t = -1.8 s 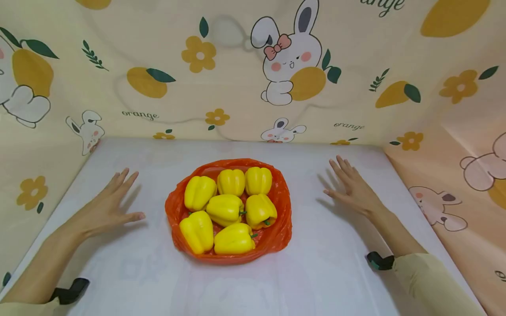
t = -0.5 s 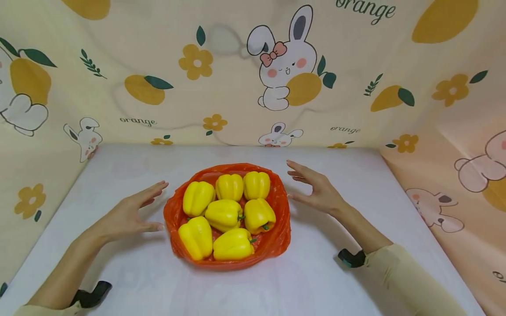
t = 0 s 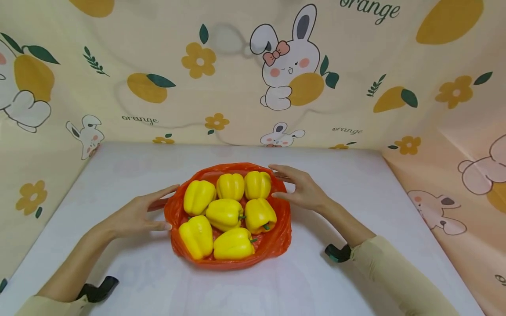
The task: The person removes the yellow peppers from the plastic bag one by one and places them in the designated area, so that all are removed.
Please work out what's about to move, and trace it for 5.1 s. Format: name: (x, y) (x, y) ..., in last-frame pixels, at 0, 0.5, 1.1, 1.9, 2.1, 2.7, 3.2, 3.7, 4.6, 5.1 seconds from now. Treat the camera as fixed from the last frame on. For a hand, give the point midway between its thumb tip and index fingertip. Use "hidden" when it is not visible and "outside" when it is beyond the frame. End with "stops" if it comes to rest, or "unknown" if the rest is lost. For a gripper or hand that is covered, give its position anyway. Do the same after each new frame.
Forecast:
yellow bell pepper: (258, 185) (258, 185) (256, 183) (264, 175) (266, 172) (276, 162) (285, 157) (291, 154) (297, 154) (300, 154)
right hand: (275, 181) (266, 184) (260, 184) (268, 175) (271, 172) (282, 161) (292, 155) (299, 152) (304, 151) (308, 152)

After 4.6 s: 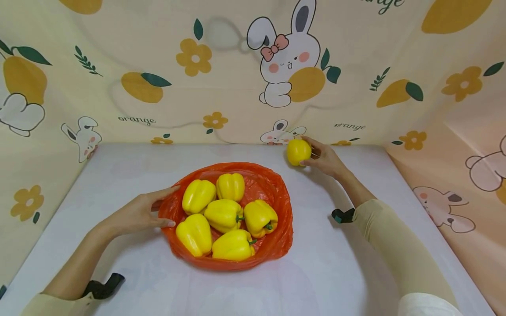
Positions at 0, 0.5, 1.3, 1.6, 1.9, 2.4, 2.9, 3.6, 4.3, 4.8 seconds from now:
right hand: (305, 149) (309, 150) (313, 149) (308, 154) (303, 161) (292, 176) (279, 189) (264, 208) (262, 218) (263, 211)

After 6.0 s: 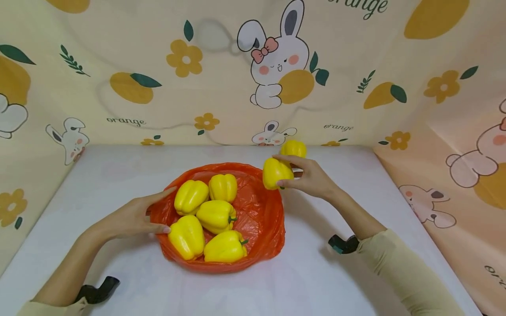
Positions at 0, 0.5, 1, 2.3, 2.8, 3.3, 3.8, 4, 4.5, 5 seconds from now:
yellow bell pepper: (277, 173) (290, 158) (305, 145) (316, 153) (311, 155) stops
right hand: (280, 171) (294, 153) (308, 140) (323, 147) (319, 148) (323, 145) (318, 145) (313, 147) (297, 155) (279, 164)

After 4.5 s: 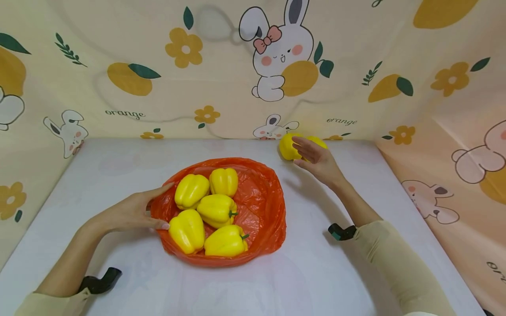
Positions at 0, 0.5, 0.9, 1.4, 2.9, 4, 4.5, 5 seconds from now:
yellow bell pepper: (223, 182) (223, 182) (223, 182) (223, 182) (227, 181) (272, 150) (290, 143) (311, 133)
right hand: (299, 150) (281, 159) (266, 167) (247, 176) (232, 180) (281, 147) (300, 138) (322, 129)

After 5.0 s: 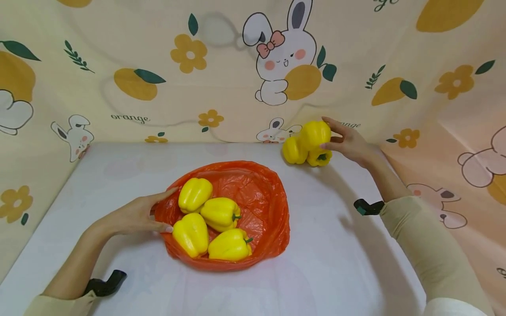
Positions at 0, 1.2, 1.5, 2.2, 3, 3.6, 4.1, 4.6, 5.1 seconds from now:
yellow bell pepper: (315, 136) (341, 139) (339, 147) (336, 152) stops
right hand: (325, 132) (352, 136) (349, 143) (346, 151) (346, 148) (324, 157) (302, 165) (276, 179) (248, 191)

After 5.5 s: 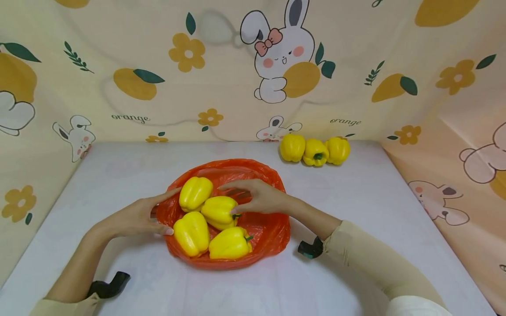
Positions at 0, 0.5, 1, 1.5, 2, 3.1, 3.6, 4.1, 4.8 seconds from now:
yellow bell pepper: (220, 211) (221, 213) (225, 211) (245, 192) (269, 175) (296, 172) stops
right hand: (231, 201) (226, 211) (228, 209) (248, 188) (274, 170) (301, 167) (303, 164) (305, 162) (283, 180)

